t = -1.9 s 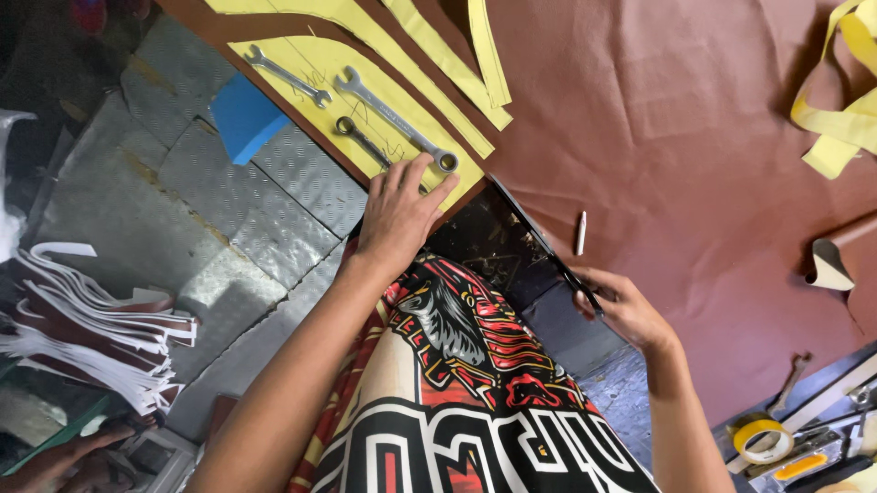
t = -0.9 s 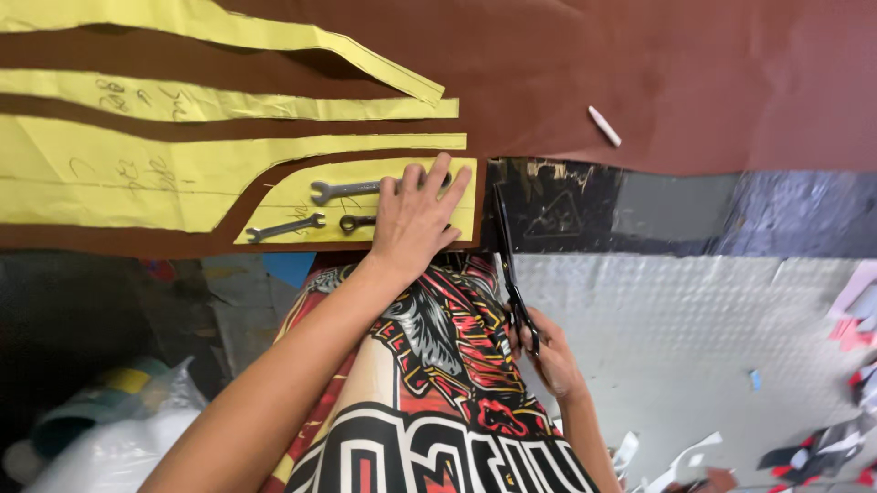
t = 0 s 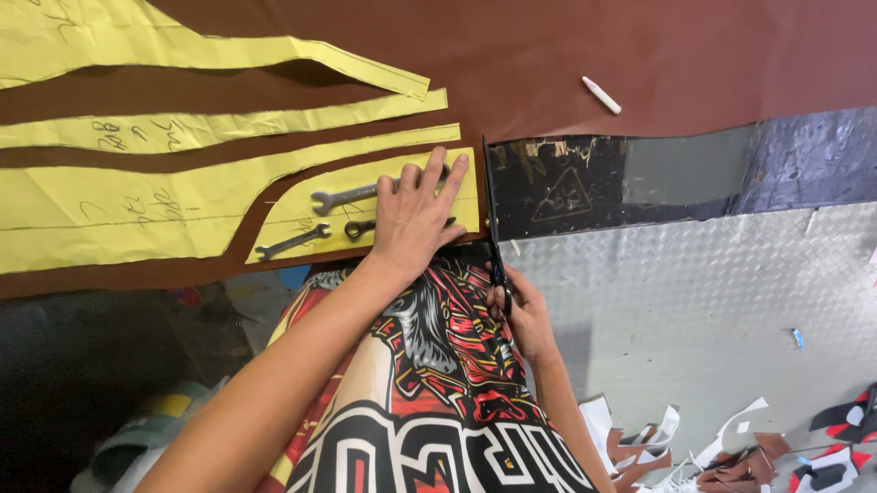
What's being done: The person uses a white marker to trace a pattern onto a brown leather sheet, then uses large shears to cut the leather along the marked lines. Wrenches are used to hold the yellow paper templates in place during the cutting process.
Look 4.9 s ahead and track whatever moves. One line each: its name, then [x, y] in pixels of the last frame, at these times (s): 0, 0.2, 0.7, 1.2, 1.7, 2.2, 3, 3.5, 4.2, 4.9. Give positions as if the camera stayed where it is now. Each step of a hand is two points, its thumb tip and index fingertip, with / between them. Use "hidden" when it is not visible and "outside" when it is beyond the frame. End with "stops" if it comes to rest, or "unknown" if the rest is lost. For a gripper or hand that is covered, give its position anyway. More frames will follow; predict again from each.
large black shears: [495, 233] [492, 233] [499, 233] [535, 192] [535, 211] [532, 217] [531, 207] [520, 202] [491, 183] [454, 164]
left hand: [458, 230]/[464, 156] [458, 232]/[462, 156] [444, 233]/[446, 156] [410, 219]/[424, 169] [380, 210]/[393, 159] [376, 151]/[352, 97] [401, 220]/[362, 176] [401, 219]/[361, 173] stops
right hand: [495, 289]/[489, 266] [492, 288]/[488, 266] [511, 290]/[500, 269] [588, 227]/[566, 207] [579, 245]/[558, 228] [574, 252]/[555, 235] [573, 244]/[553, 228] [568, 241]/[546, 221] [536, 224]/[521, 206] [501, 204]/[478, 180]

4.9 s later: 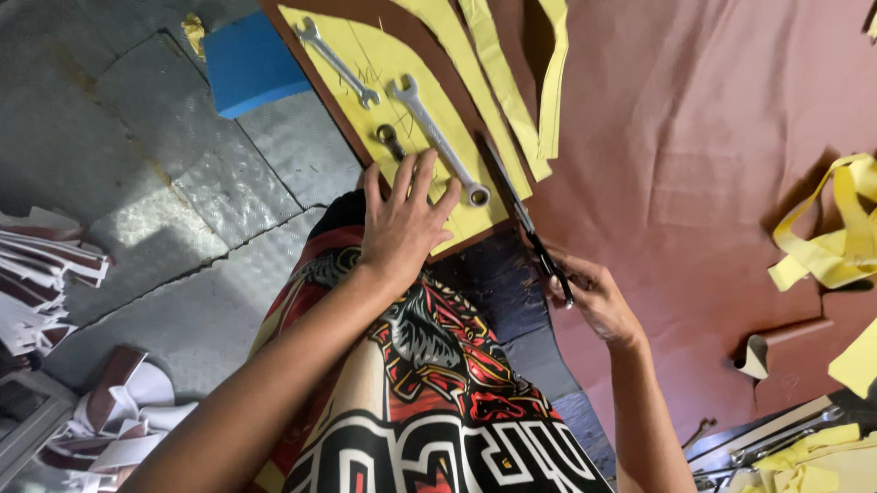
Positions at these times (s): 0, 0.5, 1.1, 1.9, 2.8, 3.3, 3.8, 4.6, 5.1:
large black shears: [526, 223] [521, 204] [519, 193] [509, 167] [505, 125] [507, 103] [502, 84] [473, 43] [443, 28]
left hand: [451, 238]/[454, 181] [448, 238]/[451, 176] [442, 237]/[448, 174] [413, 170]/[361, 49] [405, 164]/[358, 49] [403, 162]/[353, 44] [400, 152]/[351, 39] [396, 150]/[351, 44] [373, 132]/[344, 43]
right hand: [548, 280]/[534, 247] [546, 262]/[532, 233] [548, 250]/[535, 225] [539, 222]/[526, 199] [557, 179]/[534, 162] [574, 150]/[547, 132] [584, 121]/[547, 105] [556, 61]/[516, 47] [524, 34]/[484, 27]

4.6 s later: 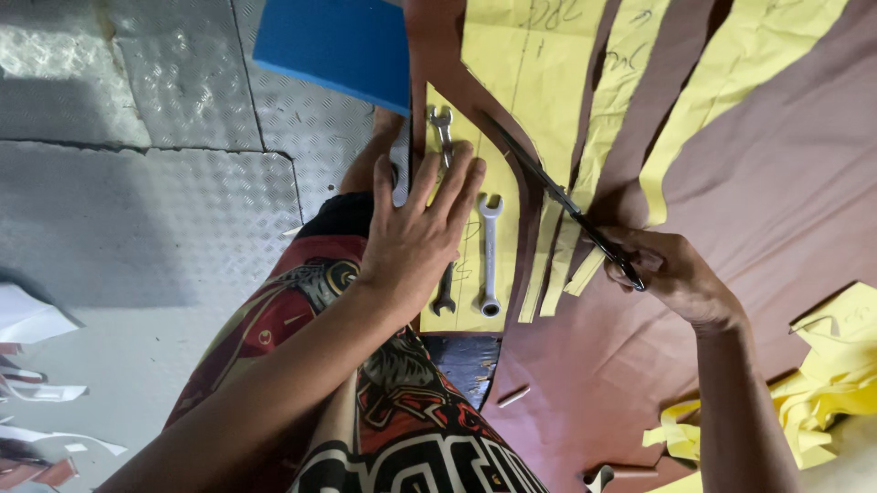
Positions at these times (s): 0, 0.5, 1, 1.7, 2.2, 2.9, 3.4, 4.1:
large black shears: [563, 201] [551, 181] [543, 166] [592, 187] [592, 372] [419, 310] [414, 274] [417, 225]
left hand: [454, 257]/[476, 164] [445, 236]/[471, 160] [435, 242]/[472, 161] [446, 255]/[473, 170] [366, 260]/[390, 233] [398, 53]/[412, 8] [405, 36]/outside [406, 41]/outside
right hand: [624, 272]/[595, 228] [617, 245]/[584, 206] [607, 227]/[576, 192] [660, 279]/[628, 255] [552, 402]/[561, 382] [421, 351]/[418, 316] [409, 319]/[402, 286] [408, 296]/[409, 261]

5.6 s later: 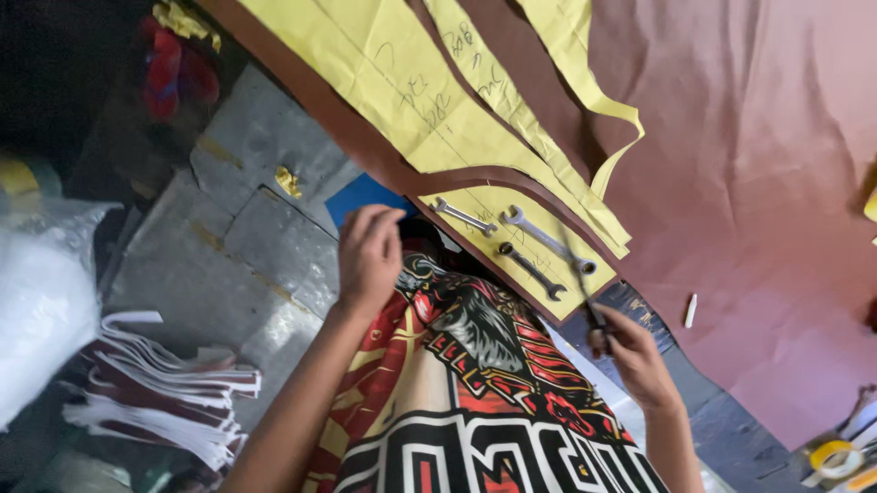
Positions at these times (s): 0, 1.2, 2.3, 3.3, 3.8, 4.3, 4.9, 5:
large black shears: [585, 294] [695, 282] stops
small open-ended wrench: [465, 216] [443, 115] [452, 121] stops
large silver combination wrench: [547, 240] [547, 240] [451, 112] outside outside stops
dark combination wrench: [532, 271] [532, 271] [532, 271] [532, 271] [532, 271] [532, 271] [550, 271] [544, 284]
short curved yellow template with matching leather piece: [528, 249] [528, 249] [528, 249] [528, 249] [528, 249] [528, 249] [537, 234] [536, 246]
narrow yellow strip template: [480, 68] [480, 68] [480, 68] [459, 48] [535, 24] outside outside outside
wide yellow template with thin bent tail: [562, 25] [562, 25] [562, 25] [562, 25] [562, 25] outside outside outside
left hand: [392, 228]/[397, 213] [436, 121]/[439, 112] [343, 91]/[318, 42] [390, 51]/outside [543, 59]/outside outside [555, 287]/[568, 276] [556, 284]/[570, 277]
right hand: [602, 336]/[591, 310] [617, 285]/[635, 272] [494, 157]/[487, 145] [531, 93]/[531, 62] [616, 191]/[703, 144] [703, 199]/[750, 173] [616, 290]/[628, 270] [600, 308]/[606, 279]

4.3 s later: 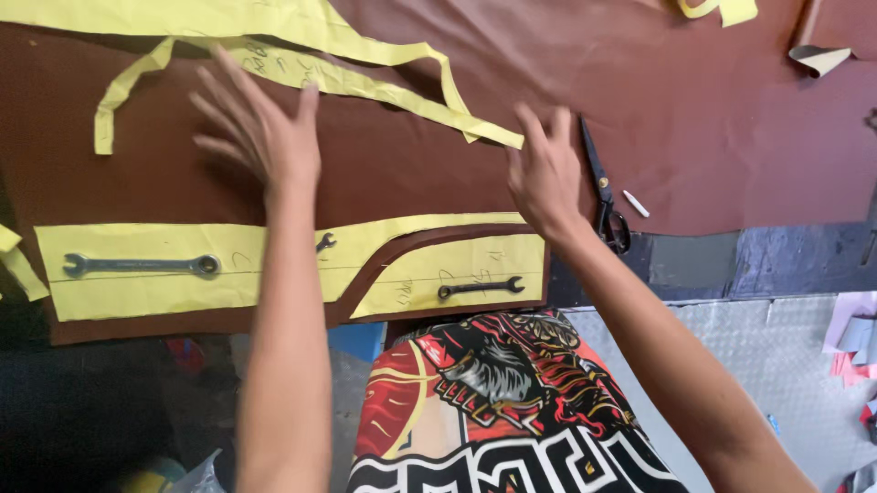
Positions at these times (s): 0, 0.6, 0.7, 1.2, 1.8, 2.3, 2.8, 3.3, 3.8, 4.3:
dark combination wrench: [481, 288] [486, 274] [491, 288] [460, 171] [453, 175] stops
short curved yellow template with matching leather piece: [459, 274] [442, 260] [450, 269] [463, 269] [600, 241] [693, 64] [686, 87] stops
narrow yellow strip template: [304, 71] [337, 71] stops
wide yellow template with thin bent tail: [226, 14] [552, 35] stops
left hand: [318, 87]/[212, 51] [488, 293]/[490, 276] [486, 290]/[491, 277] [466, 191]/[468, 175] [616, 263]/[611, 231] [709, 105]/[671, 89] [567, 285]/[558, 275] [541, 319]/[532, 307] [537, 315]/[532, 300] [475, 255]/[451, 219]
right hand: [513, 152]/[521, 111] [536, 254]/[526, 235] [537, 276]/[518, 255] [551, 257]/[561, 226] [703, 215]/[700, 199] [783, 181]/[773, 174] [674, 186]/[685, 162] [620, 237]/[629, 217] [607, 241]/[626, 222] [605, 241]/[620, 229]

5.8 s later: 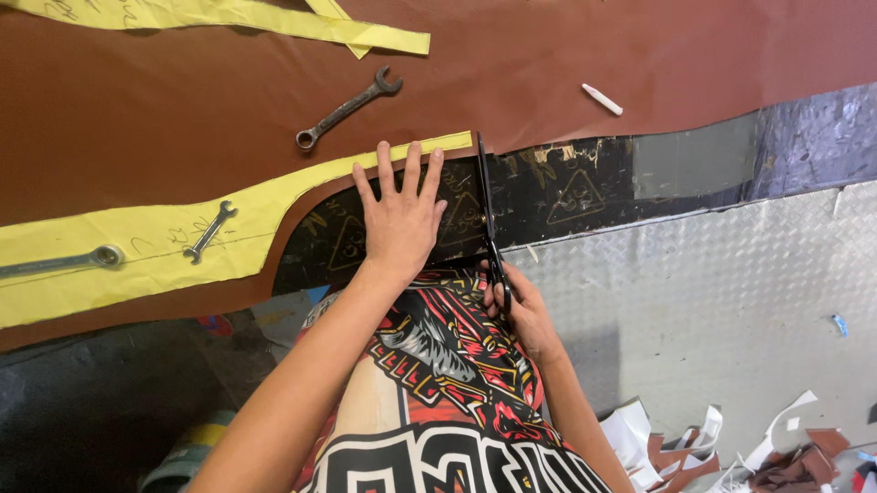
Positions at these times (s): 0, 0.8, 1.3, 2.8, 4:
large black shears: [489, 230] [489, 222] [504, 229] outside outside
left hand: [444, 205]/[437, 151] [444, 202]/[437, 148] [444, 199]/[438, 143] [450, 201]/[434, 141] [216, 238]/[204, 229]
right hand: [495, 284]/[483, 267] [494, 279]/[485, 263] [517, 286]/[504, 268] [624, 27]/outside [494, 150]/[458, 133]

